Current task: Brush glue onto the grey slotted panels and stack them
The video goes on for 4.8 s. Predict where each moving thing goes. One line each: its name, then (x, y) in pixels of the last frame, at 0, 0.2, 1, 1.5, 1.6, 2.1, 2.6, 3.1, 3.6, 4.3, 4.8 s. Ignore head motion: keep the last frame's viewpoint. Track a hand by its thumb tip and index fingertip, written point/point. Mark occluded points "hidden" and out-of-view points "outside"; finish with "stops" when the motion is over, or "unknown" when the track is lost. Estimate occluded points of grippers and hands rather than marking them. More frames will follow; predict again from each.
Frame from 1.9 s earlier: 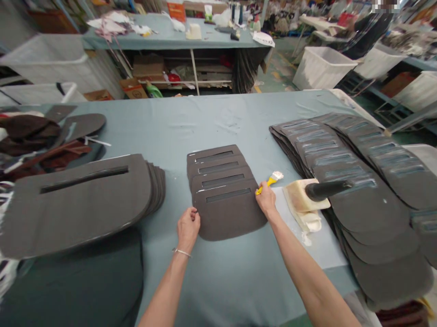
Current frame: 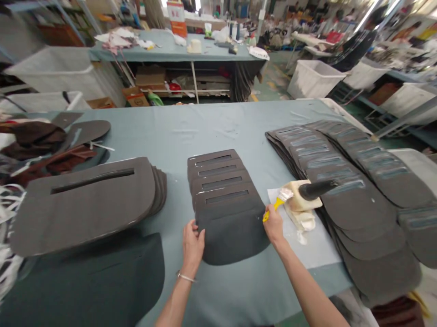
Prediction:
yellow-handled glue brush: (277, 204) (277, 203) outside (32, 168) (91, 159) (105, 227) (68, 257) (24, 196) (45, 179) (115, 185) (140, 189)
grey slotted panel: (85, 204) (85, 204) (85, 204) (85, 204) (85, 204) (85, 204) (85, 204) (85, 204) (85, 204) (75, 210) (84, 230)
dark green fabric piece: (234, 236) (235, 235) (26, 302) stops
left hand: (202, 230)/(196, 221) (203, 229)/(199, 220) (75, 238)/(65, 225) (67, 237)/(61, 224) (69, 237)/(62, 224) (51, 243)/(58, 227) outside (11, 238)/(20, 221) (13, 237)/(21, 220) (102, 183)/(111, 182) unknown
right hand: (270, 215)/(265, 211) (269, 214)/(265, 210) outside (20, 165)/(44, 166) (77, 156)/(96, 158) (97, 217)/(108, 223) (59, 256)/(69, 253) (16, 193)/(33, 191) (34, 177)/(45, 178) (98, 191)/(109, 182) (120, 191)/(134, 189)

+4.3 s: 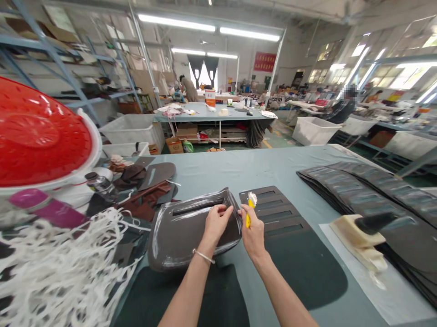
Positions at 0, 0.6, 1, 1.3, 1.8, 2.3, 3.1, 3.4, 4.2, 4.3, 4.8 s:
yellow-handled glue brush: (250, 209) (260, 213) (317, 234) (348, 245) (335, 236) (332, 235) (332, 234) (333, 234) (331, 233) (331, 233) (338, 235)
grey slotted panel: (193, 232) (247, 247) (314, 277) (320, 276) (316, 267) (318, 266) (323, 267) (323, 265) (329, 269) stops
left hand: (231, 208)/(228, 208) (256, 241)/(248, 227) (270, 263)/(262, 260) (284, 275)/(277, 282) (278, 268)/(271, 268) (278, 269)/(274, 271) (279, 270)/(274, 271) (276, 270)/(273, 270) (275, 270)/(271, 270) (275, 270)/(271, 271) (275, 277)/(269, 274)
right hand: (243, 212)/(240, 207) (253, 213)/(252, 213) unknown

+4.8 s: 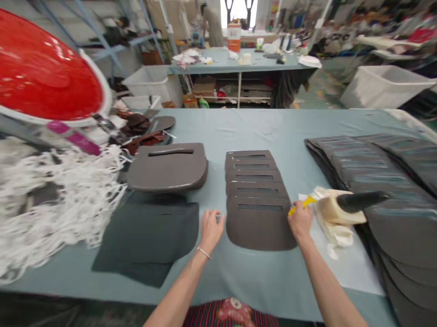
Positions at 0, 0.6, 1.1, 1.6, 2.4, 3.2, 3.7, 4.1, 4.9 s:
yellow-handled glue brush: (305, 203) (209, 218) (201, 218) (298, 232) (310, 226) (180, 158) (121, 138) (117, 151) (107, 185)
grey slotted panel: (262, 223) (257, 202) stops
dark green fabric piece: (150, 234) (149, 241) (154, 240) (251, 245) (262, 244) (266, 241) stops
left hand: (219, 218)/(217, 215) (150, 230)/(129, 231) (149, 227)/(131, 225) (227, 239)/(222, 230) (232, 229)/(228, 221) (155, 190)/(153, 181) (151, 185)/(151, 176) (151, 184)/(151, 176) (104, 165)/(118, 162)
right hand: (293, 209)/(293, 205) (200, 234)/(202, 232) (197, 238)/(193, 231) (291, 246)/(284, 235) (302, 241)/(296, 231) (171, 164)/(177, 155) (114, 142)/(117, 143) unknown

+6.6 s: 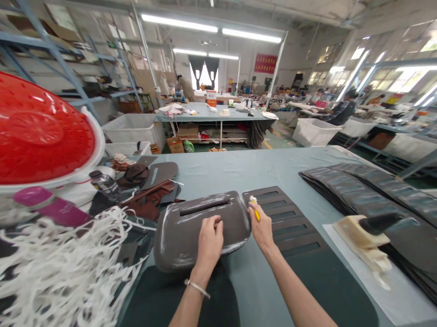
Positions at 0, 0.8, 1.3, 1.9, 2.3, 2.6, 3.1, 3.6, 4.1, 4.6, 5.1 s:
yellow-handled glue brush: (255, 209) (291, 224) (381, 279) (364, 268) (362, 267) (360, 264) stops
grey slotted panel: (201, 230) (264, 273) (332, 308) (330, 301) (330, 299) (330, 300) (332, 304) (333, 303) (336, 300) (338, 302) (338, 303)
left hand: (220, 222)/(220, 219) (275, 262)/(271, 245) (305, 300)/(297, 307) (302, 300)/(292, 289) (301, 301)/(294, 289) (302, 302)/(294, 290) (301, 304)/(292, 294) (302, 305)/(294, 294) (302, 304)/(295, 292) stops
right hand: (252, 209)/(249, 204) (288, 221)/(282, 222) (365, 282)/(366, 281) (353, 275)/(353, 273) (354, 274)/(352, 272) (357, 278)/(351, 271) (355, 275)/(349, 269) (357, 277)/(350, 268) (350, 272)/(351, 269) (351, 271)/(351, 269) (358, 276)/(350, 269)

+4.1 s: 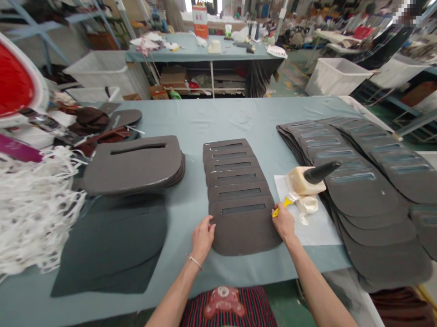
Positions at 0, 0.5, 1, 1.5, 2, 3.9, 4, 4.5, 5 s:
yellow-handled glue brush: (285, 204) (286, 204) (284, 204) (284, 203) (274, 206) (312, 226) (339, 227) (336, 220) (315, 215)
grey slotted panel: (246, 226) (246, 227) (244, 228) (245, 227) (245, 214) stops
dark green fabric piece: (113, 245) (113, 245) (113, 245) (113, 245) (103, 248) (246, 250) (247, 234) stops
left hand: (213, 226)/(214, 218) (213, 226)/(213, 219) (213, 225)/(213, 219) (214, 225)/(214, 218) (152, 237)/(146, 232) (218, 239)/(212, 235) (210, 238)/(206, 240) unknown
right hand: (274, 210)/(276, 209) (275, 210)/(276, 209) (279, 213)/(276, 208) (276, 211)/(276, 208) (262, 212)/(264, 212) (307, 228)/(306, 220) (335, 224)/(331, 219) (336, 217)/(329, 215) (308, 212)/(305, 214)

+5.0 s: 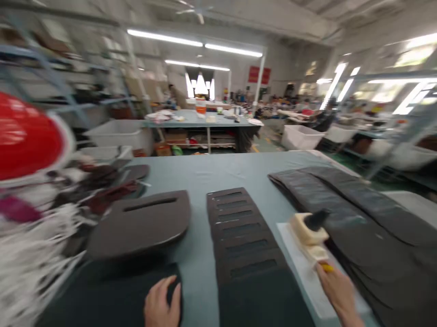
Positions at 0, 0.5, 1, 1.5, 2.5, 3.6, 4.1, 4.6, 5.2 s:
yellow-handled glue brush: (324, 265) (120, 218) (111, 198) (183, 220) (114, 211) (188, 203) (194, 209) (283, 271) (311, 286)
grey slotted panel: (140, 224) (140, 224) (140, 224) (140, 224) (140, 224) (132, 228) (159, 221) (211, 302) outside
right hand: (317, 263)/(315, 265) (115, 221)/(119, 220) (112, 194)/(117, 195) (182, 213)/(183, 219) (115, 209)/(117, 210) (179, 205)/(178, 201) (178, 209)/(183, 210) (267, 270)/(273, 270) (299, 294)/(299, 292)

